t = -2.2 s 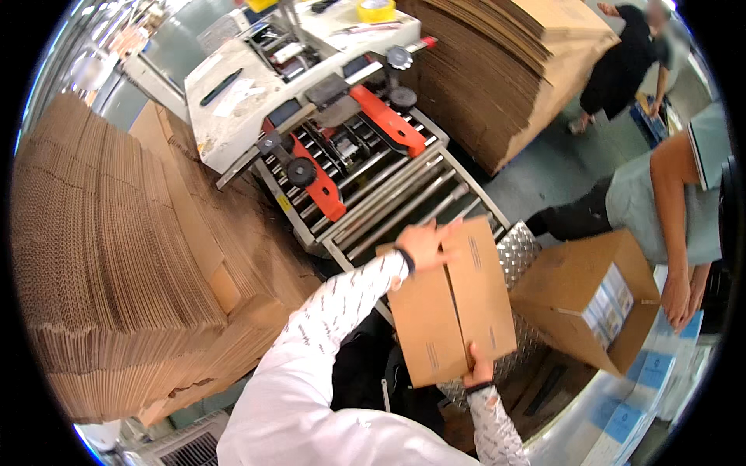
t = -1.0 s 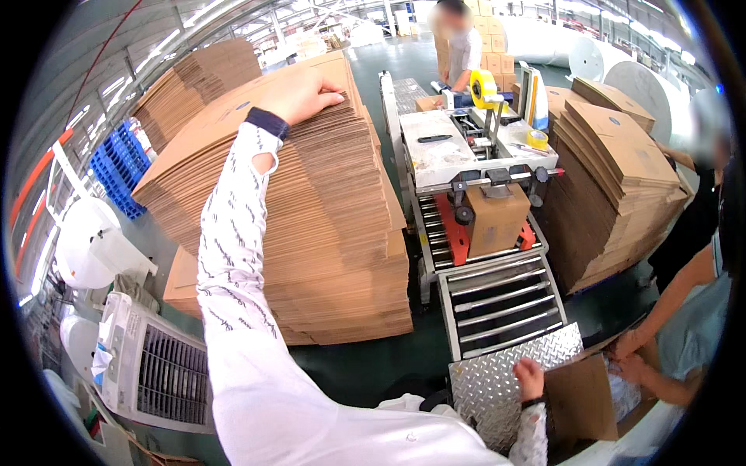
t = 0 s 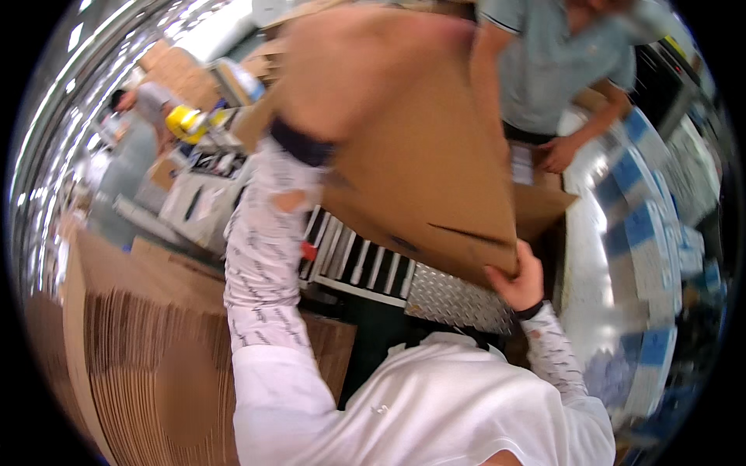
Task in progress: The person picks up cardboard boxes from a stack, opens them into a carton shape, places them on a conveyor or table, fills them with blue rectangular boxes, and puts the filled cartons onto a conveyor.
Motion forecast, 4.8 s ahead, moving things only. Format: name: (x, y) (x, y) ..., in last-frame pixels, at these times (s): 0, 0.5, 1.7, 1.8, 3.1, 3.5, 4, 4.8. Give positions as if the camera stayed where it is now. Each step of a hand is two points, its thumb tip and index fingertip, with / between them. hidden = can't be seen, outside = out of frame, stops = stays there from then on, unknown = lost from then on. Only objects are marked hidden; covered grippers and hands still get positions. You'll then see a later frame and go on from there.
brown cardboard carton: (414, 175) (467, 276) (421, 296) (435, 289) (500, 301) stops
blue and white box: hidden (633, 247) (633, 247) (633, 247) (631, 250) (627, 249) (474, 309) (524, 320)
blue and white box: hidden (658, 259) (658, 259) (658, 259) (645, 252) (626, 280) (493, 262) (530, 299)
left hand: (406, 61)/(402, 70) (418, 231)/(392, 194) (341, 246)/(349, 242) (329, 248)/(341, 250) (620, 268)/(642, 273) (574, 227)/(589, 234) (505, 322)/(512, 312) (556, 262)/(556, 260)
right hand: (487, 272)/(495, 243) (526, 289)/(523, 261) (511, 290)/(509, 294) (542, 286)/(534, 279) (634, 293)/(647, 259) (631, 304)/(624, 289) (520, 295)/(533, 256) (635, 222)/(642, 210)

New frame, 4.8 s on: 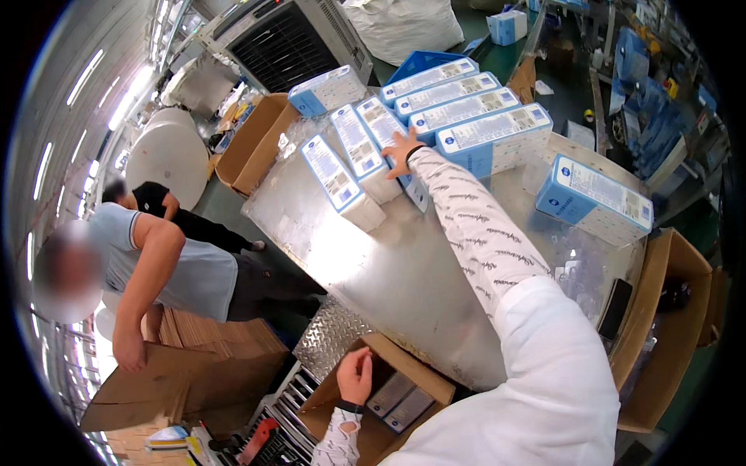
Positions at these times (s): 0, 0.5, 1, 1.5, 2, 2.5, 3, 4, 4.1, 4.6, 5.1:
blue and white box: (393, 146) (402, 234) (294, 443) (420, 424) (407, 423) stops
blue and white box: (494, 137) (484, 142) (498, 221) (367, 404) (378, 381) (378, 381) (378, 381) (378, 381) (378, 381) (378, 381) hidden
small clear plastic pieces: hidden hidden hidden hidden (524, 335) (485, 361) (527, 302) (380, 381) (400, 361) (381, 377) hidden
left hand: (369, 359)/(369, 354) (415, 248)/(387, 206) (297, 458)/(298, 419) (424, 387)/(422, 379) (393, 415)/(381, 393) (427, 392)/(423, 380) (402, 402)/(400, 397) (385, 402)/(371, 391) (418, 408)/(400, 396) (429, 423)/(414, 405) (400, 374)/(402, 363)
right hand: (387, 183)/(380, 157) (463, 164)/(441, 135) (557, 207)/(531, 186) (380, 423)/(344, 425) (522, 318)/(519, 314) (493, 360)/(490, 357) (522, 290)/(523, 289) (385, 378)/(389, 380) (397, 361)/(402, 362) (379, 381)/(380, 379) (504, 310)/(510, 282)

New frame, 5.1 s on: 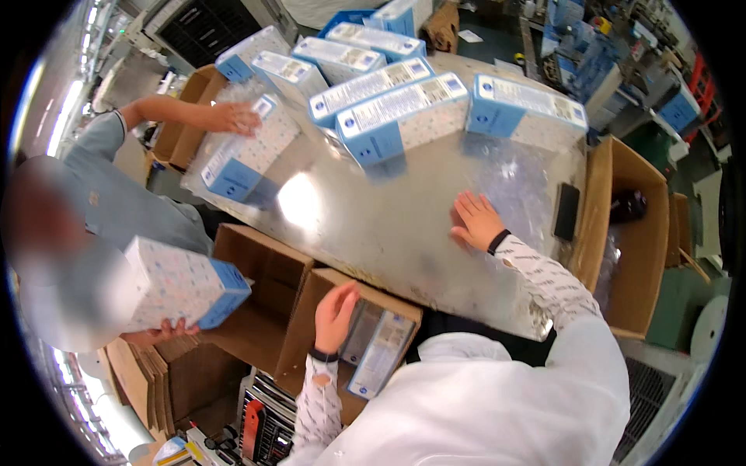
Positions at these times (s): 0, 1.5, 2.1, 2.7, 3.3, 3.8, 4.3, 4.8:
brown cardboard carton: (350, 344) (350, 344) (350, 344) (350, 344) (350, 344) (350, 352) (361, 341) (279, 416)
blue and white box: (402, 119) (316, 376) (320, 345) (302, 331) (326, 329) (319, 341) hidden hidden
left hand: (360, 296)/(360, 285) (381, 343)/(354, 319) (386, 350)/(359, 325) (371, 311)/(374, 305) (361, 294)/(332, 283) (363, 411)/(324, 401) (368, 369)/(336, 387) (259, 418)/(250, 425)
right hand: (456, 223)/(458, 195) (354, 359)/(297, 357) (329, 331)/(313, 341) (331, 319)/(292, 302) (363, 271)/(356, 262) (408, 315)/(368, 306) (374, 287)/(360, 272) (285, 382)/(289, 378)

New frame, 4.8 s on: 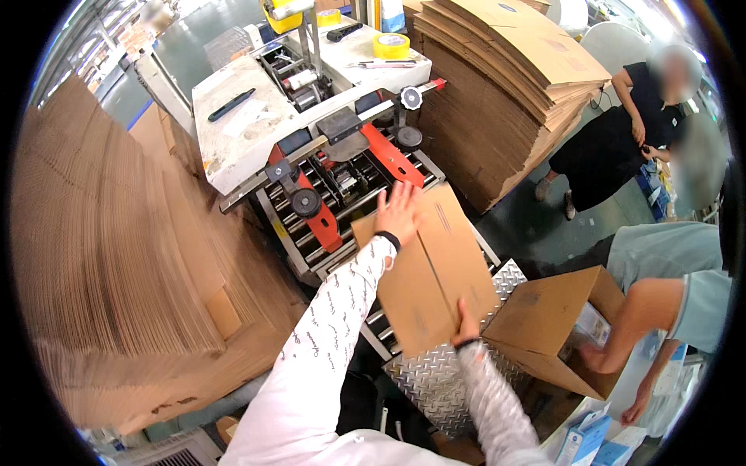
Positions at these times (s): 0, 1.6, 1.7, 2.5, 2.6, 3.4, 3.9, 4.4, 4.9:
brown cardboard carton: (425, 268) (339, 188) (339, 188) hidden hidden hidden hidden hidden hidden
brown cardboard carton: hidden hidden hidden (482, 399) (487, 401) (508, 433) (460, 369) (490, 413) (473, 423)
right hand: (462, 299)/(457, 294) (502, 420)/(506, 410) (498, 409)/(505, 395) outside/(499, 455) (504, 465)/(526, 444) (589, 436)/(588, 425) (520, 418)/(527, 419) (463, 428)/(479, 417) outside

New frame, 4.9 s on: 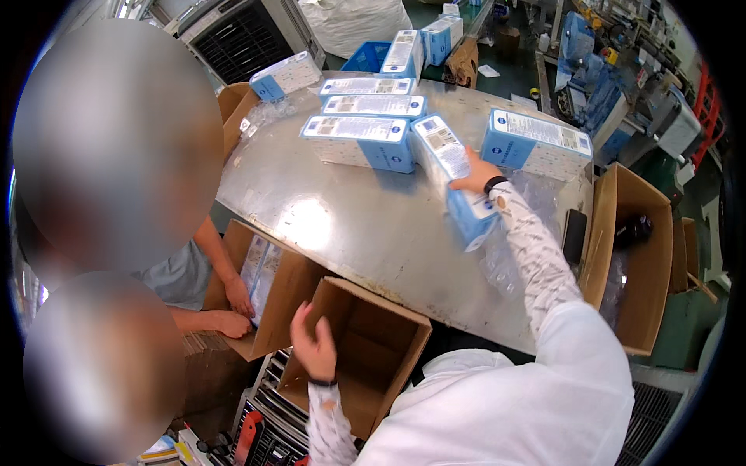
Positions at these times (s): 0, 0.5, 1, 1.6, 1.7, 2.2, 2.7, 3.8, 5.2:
blue and white box: (455, 181) (362, 190) (287, 207) (373, 369) (365, 386) (386, 344) (386, 344) hidden hidden
blue and white box: (373, 108) (366, 114) (380, 200) (412, 235) (343, 301) (363, 328) (363, 328) (363, 328) hidden
blue and white box: (358, 141) (358, 141) (358, 141) (358, 141) (358, 141) (358, 141) (336, 193) (400, 363) (388, 364)
blue and white box: hidden hidden hidden hidden hidden (418, 146) (422, 144) (351, 339) (344, 342)
left hand: (323, 322)/(307, 307) (382, 206)/(391, 162) (282, 249)/(229, 212) (398, 369)/(391, 341) (410, 355)/(404, 335) (370, 329)/(369, 325) (350, 196)/(325, 164) (382, 344)/(369, 333) (363, 358)/(359, 357)
right hand: (453, 186)/(467, 146) (395, 139)/(390, 109) (409, 225)/(372, 236) (439, 221)/(420, 212) (383, 324)/(358, 305) (303, 221)/(299, 205) (412, 174)/(381, 151) (360, 355)/(346, 354) (505, 145)/(501, 129)

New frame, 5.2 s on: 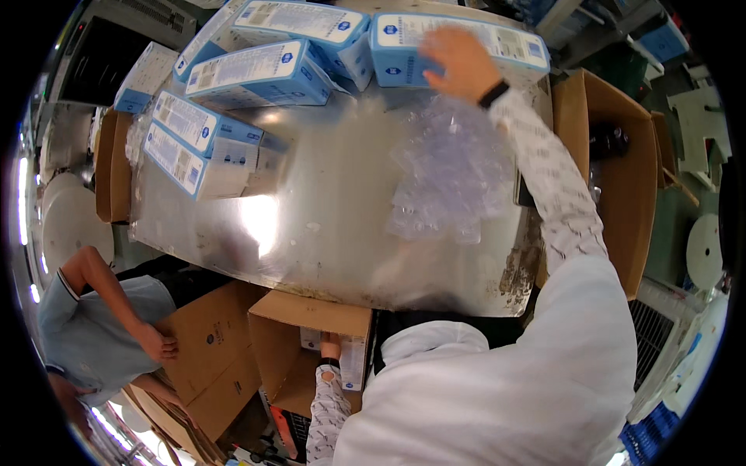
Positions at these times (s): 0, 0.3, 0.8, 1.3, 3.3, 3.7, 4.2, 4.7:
blue and white box: (207, 128) (207, 128) (207, 128) (207, 128) (195, 138) (253, 190) (246, 392) (319, 355)
blue and white box: (256, 73) (256, 73) (256, 73) (256, 73) (252, 135) (335, 151) (402, 134) (285, 344)
small clear plastic pieces: hidden (422, 121) (377, 218) (305, 320) hidden hidden hidden hidden
left hand: (335, 329)/(331, 326) (336, 325)/(336, 320) (312, 338)/(309, 330) (301, 341)/(304, 337) (229, 153)/(214, 131) (263, 204)/(225, 160) (288, 407)/(258, 399) (335, 347)/(316, 337)
right hand: (427, 72)/(416, 50) (423, 117)/(421, 115) (394, 183)/(370, 198) (307, 320)/(304, 313) (295, 185)/(285, 133) (350, 192)/(298, 189) (460, 135)/(421, 105) (316, 334)/(291, 341)

